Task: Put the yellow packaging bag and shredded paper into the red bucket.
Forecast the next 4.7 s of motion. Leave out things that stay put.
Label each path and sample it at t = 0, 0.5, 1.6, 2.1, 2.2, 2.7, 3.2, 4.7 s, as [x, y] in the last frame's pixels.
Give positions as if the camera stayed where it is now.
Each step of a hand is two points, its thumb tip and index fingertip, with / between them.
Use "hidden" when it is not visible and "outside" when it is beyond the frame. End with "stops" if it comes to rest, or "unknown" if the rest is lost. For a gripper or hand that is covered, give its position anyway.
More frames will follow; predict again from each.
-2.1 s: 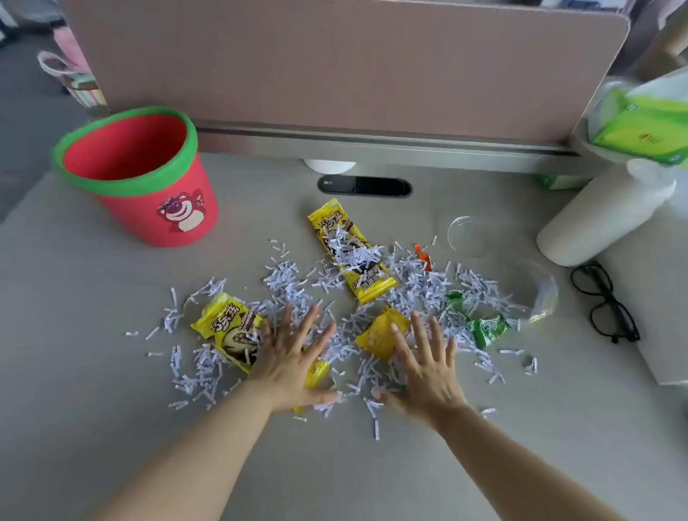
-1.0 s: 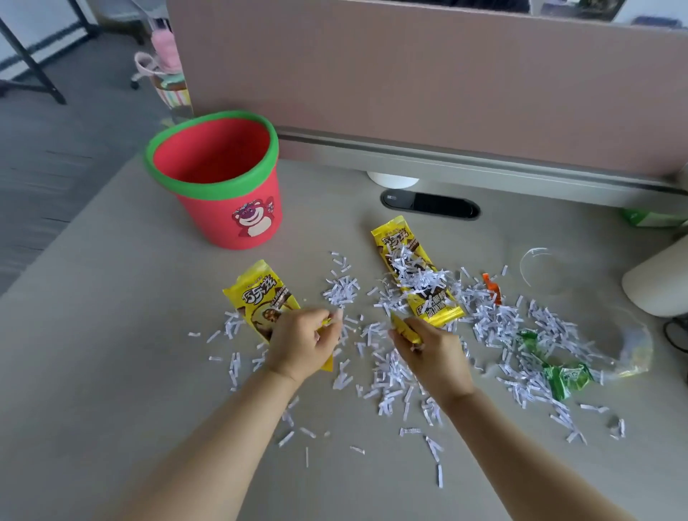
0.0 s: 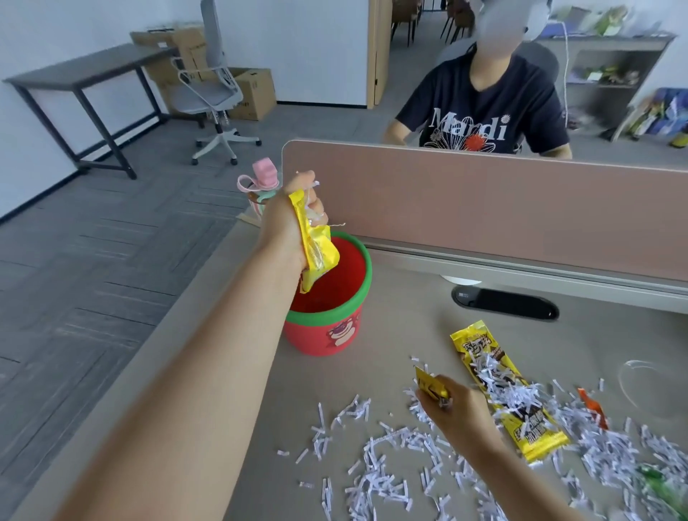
red bucket with green rim: [331, 299] [331, 299] [324, 299] [333, 330] [333, 332] [325, 340] stops
yellow snack bag: [315, 245] hidden [336, 365] stops
small yellow wrapper: [432, 386] [428, 376] [379, 257] [322, 325] [320, 325] [311, 326] [311, 326] hidden
handful of shredded paper: [376, 473] [376, 473] [376, 473] [376, 473] [376, 473] [376, 473] [376, 473] [407, 489]
handful of shredded paper: [473, 483] [473, 483] [473, 483] [473, 483] [473, 483] [473, 483] [473, 483] [423, 425]
left hand: [313, 178]/[310, 186] [346, 289]/[334, 300] [296, 367]/[299, 345] [306, 383]/[285, 361] [304, 382]/[287, 360] [295, 404]/[294, 378] [366, 512]/[328, 423] [418, 506]/[399, 421]
right hand: [418, 394]/[423, 394] [414, 381]/[420, 380] [353, 260]/[361, 277] [301, 346]/[317, 311] [292, 332]/[308, 312] [339, 296]/[331, 292] [411, 422]/[405, 400] outside/[425, 440]

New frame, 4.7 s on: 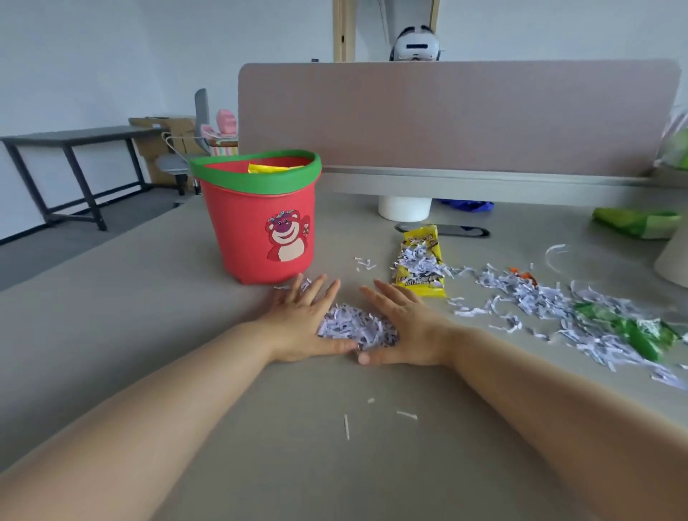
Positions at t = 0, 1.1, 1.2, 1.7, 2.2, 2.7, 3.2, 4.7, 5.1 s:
handful of shredded paper: [342, 324] [324, 231] [306, 164] hidden hidden hidden hidden hidden hidden
handful of shredded paper: [371, 330] [376, 225] [366, 210] [332, 128] [252, 106] hidden hidden hidden hidden
left hand: [355, 348]/[337, 280] [324, 232]/[305, 248] [305, 159]/[290, 183] [296, 141]/[283, 149] [227, 152]/[225, 168] [230, 188]/[219, 171] [266, 311]/[233, 286] [339, 310]/[319, 278] [407, 304]/[388, 261]
right hand: [357, 360]/[361, 284] [362, 243]/[370, 253] [356, 228]/[366, 238] [329, 145]/[348, 165] [236, 114]/[252, 125] [250, 134]/[246, 143] [317, 183]/[311, 188] [403, 275]/[400, 271] [408, 301]/[403, 277]

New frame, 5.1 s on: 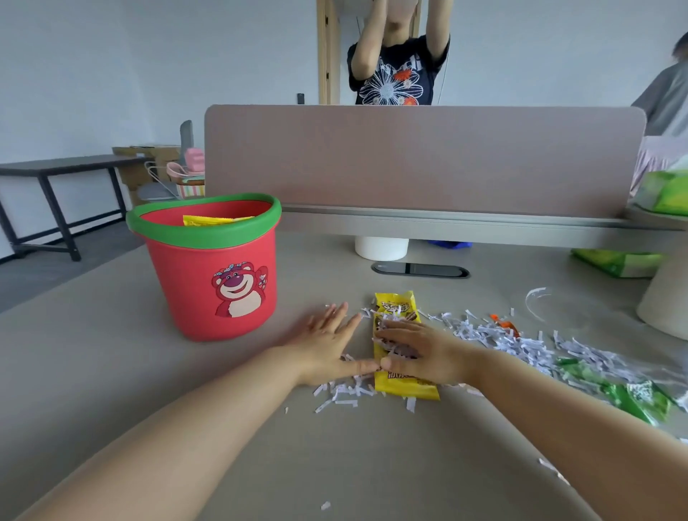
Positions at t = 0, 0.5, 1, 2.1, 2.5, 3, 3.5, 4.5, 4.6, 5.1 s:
long yellow snack bag: [402, 344] [402, 344] [439, 368] [401, 306] [327, 191] [239, 145] [184, 123] [185, 211] [193, 209] [193, 209]
left hand: [377, 364]/[358, 310] [384, 388]/[373, 311] [426, 424]/[390, 327] [357, 266]/[324, 300] [244, 113]/[219, 150] [202, 174]/[222, 185] [188, 190]/[188, 202] [139, 202]/[156, 225] [146, 205]/[164, 221] [357, 382]/[354, 329]
right hand: [378, 361]/[374, 330] [493, 354]/[487, 306] [416, 388]/[408, 331] [413, 306]/[417, 295] [356, 197]/[356, 182] [264, 151]/[262, 144] [211, 132]/[205, 114] [190, 207]/[198, 190] [201, 190]/[206, 186] [396, 298]/[389, 298]

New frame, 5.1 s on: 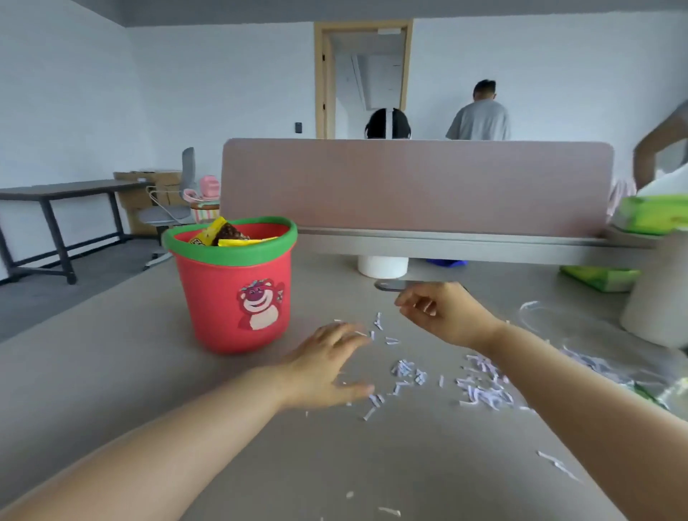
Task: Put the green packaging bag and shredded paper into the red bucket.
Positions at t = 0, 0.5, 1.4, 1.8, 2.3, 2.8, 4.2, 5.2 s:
green packaging bag: [648, 394] [648, 394] [648, 394] [588, 360] [582, 368] [593, 354] [305, 140] [214, 196]
clear plastic wrapper with yellow label: [613, 360] [613, 360] [613, 360] [579, 333] [542, 335] [554, 344] [305, 189] [225, 204]
pile of shredded paper: [495, 387] [495, 387] [495, 387] [522, 408] [530, 394] [544, 396] stops
left hand: [373, 386]/[366, 339] [469, 386]/[444, 327] [562, 391]/[534, 321] [549, 407]/[517, 342] [546, 403]/[514, 358] [507, 365]/[484, 362] [267, 240]/[256, 223] [209, 230]/[195, 218]
right hand: [404, 310]/[398, 310] [602, 379]/[607, 352] [584, 431]/[579, 324] [546, 416]/[523, 338] [533, 398]/[522, 362] [546, 364]/[543, 357] [318, 159]/[322, 149] [226, 214]/[229, 204]

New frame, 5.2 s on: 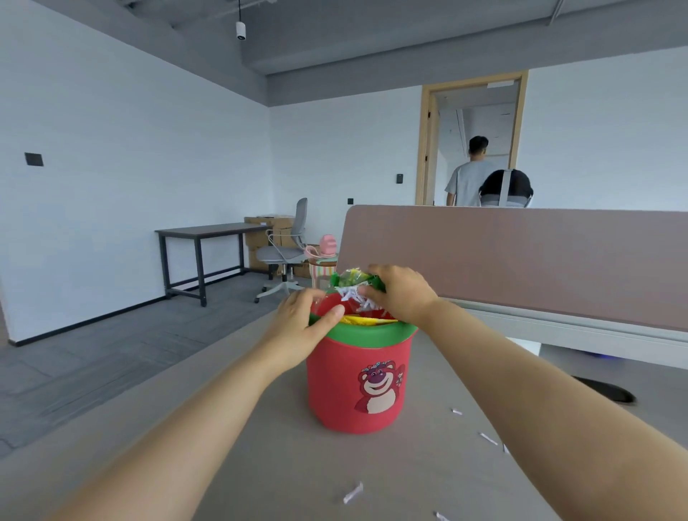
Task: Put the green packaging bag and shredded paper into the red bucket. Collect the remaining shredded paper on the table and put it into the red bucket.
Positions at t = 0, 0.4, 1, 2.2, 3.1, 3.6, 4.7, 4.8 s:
clear plastic wrapper with yellow label: [355, 277] [346, 307] [375, 299] stops
left hand: [341, 305]/[325, 288] [337, 307]/[320, 284] [335, 393]/[315, 362] outside outside outside/[657, 502] [574, 448]/[533, 405] [602, 475]/[568, 422]
right hand: [356, 288]/[357, 276] [341, 301]/[341, 302] [410, 329]/[393, 319] outside outside outside [680, 476]/[676, 442] [664, 484]/[643, 452]

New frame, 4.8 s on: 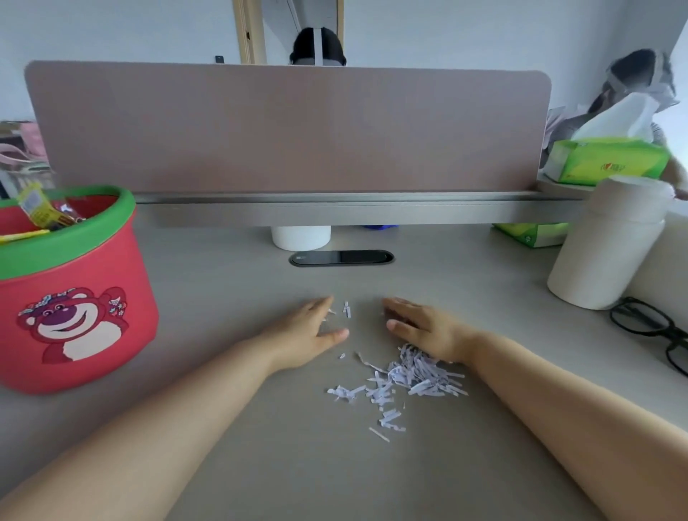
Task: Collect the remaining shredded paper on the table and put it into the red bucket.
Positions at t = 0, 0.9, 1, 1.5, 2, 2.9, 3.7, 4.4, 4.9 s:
pile of shredded paper: [411, 376] [397, 397] [388, 404] [376, 405] [389, 409] [378, 377] [363, 366] [198, 210] [0, 117]
left hand: [345, 330]/[330, 293] [323, 392]/[345, 348] [312, 398]/[329, 347] [275, 467]/[247, 389] [347, 312]/[339, 287] [381, 397]/[367, 344] [345, 361]/[329, 384] outside [16, 200]/outside
right hand: [387, 320]/[381, 300] [387, 375]/[363, 362] [383, 377]/[357, 360] [390, 398]/[393, 354] [394, 461]/[409, 360] [379, 420]/[377, 325] [372, 364]/[382, 365] [178, 204]/[207, 221] outside/[18, 122]

